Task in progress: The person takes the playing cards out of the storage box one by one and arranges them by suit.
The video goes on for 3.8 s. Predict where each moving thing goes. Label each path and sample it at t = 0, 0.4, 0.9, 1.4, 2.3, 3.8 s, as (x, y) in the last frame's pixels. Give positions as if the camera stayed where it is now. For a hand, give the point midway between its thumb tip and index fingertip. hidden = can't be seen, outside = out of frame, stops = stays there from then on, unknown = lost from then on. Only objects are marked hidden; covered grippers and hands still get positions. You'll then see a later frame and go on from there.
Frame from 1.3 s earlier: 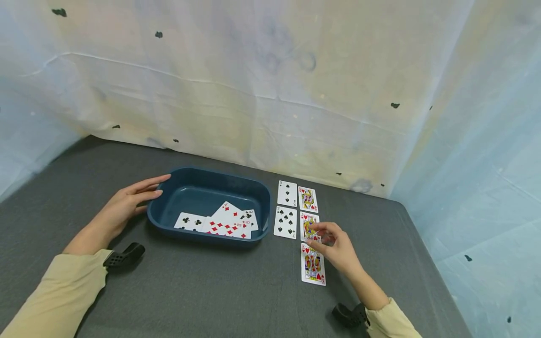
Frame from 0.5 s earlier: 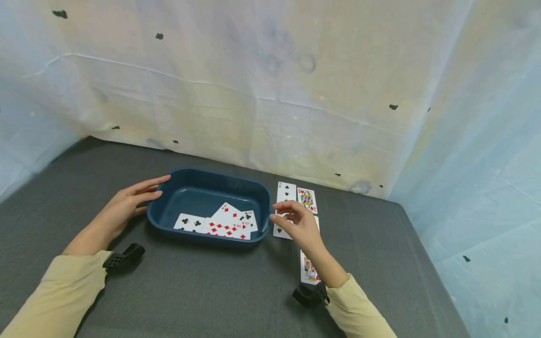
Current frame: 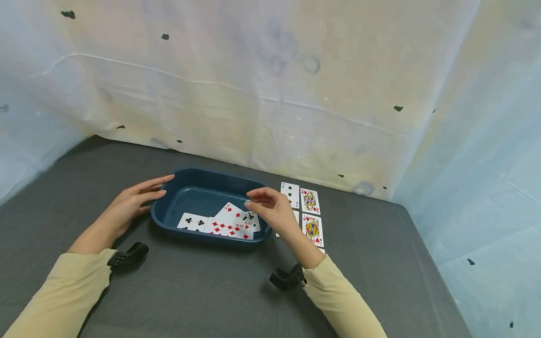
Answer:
six of clubs card: (196, 223) (196, 223) (193, 223) (193, 225) (194, 206) (188, 210)
right hand: (243, 200) (219, 205) (193, 218) (193, 227) (204, 196) (190, 210)

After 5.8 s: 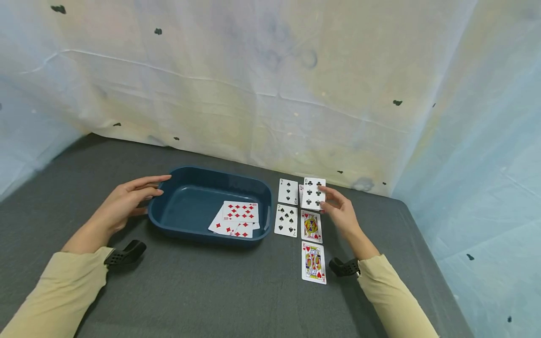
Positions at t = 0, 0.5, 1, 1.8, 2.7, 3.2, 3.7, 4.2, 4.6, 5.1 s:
six of clubs card: (314, 193) (326, 198) (330, 202) stops
ten of diamonds card: (241, 211) (241, 211) (241, 211) (241, 211) (241, 211) (241, 211) (237, 212) (228, 213) (222, 217) (219, 214)
right hand: (317, 195) (331, 202) (332, 206) (317, 198) (269, 196) (244, 198) (233, 211) (233, 218) (234, 231) (230, 225)

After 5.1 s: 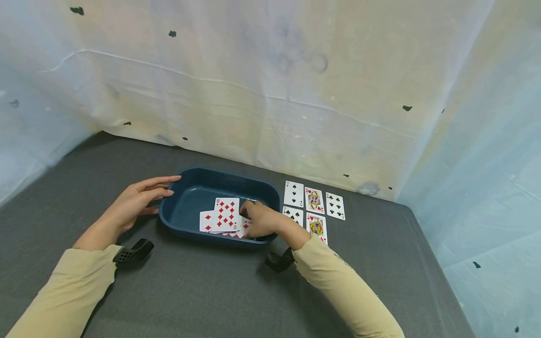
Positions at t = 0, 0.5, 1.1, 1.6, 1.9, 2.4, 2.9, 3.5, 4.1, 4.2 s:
eight of clubs card: hidden (252, 216) (276, 207) (298, 209) (316, 217) (337, 228) (342, 234) stops
ten of diamonds card: (226, 214) (198, 215) stops
right hand: (237, 226) (239, 209) (269, 200) (293, 204) (311, 212) (333, 222) (338, 229) (333, 226) (292, 194) (284, 191)

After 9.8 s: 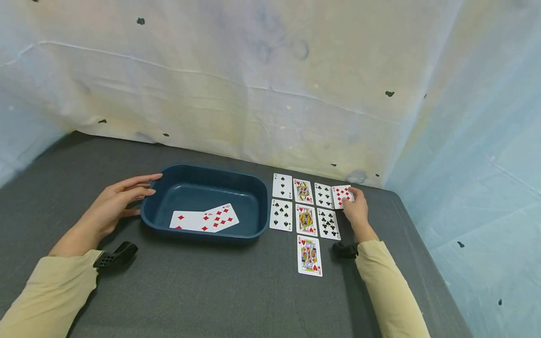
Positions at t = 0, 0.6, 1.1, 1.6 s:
right hand: (346, 194) (346, 201) (321, 186) (281, 177)

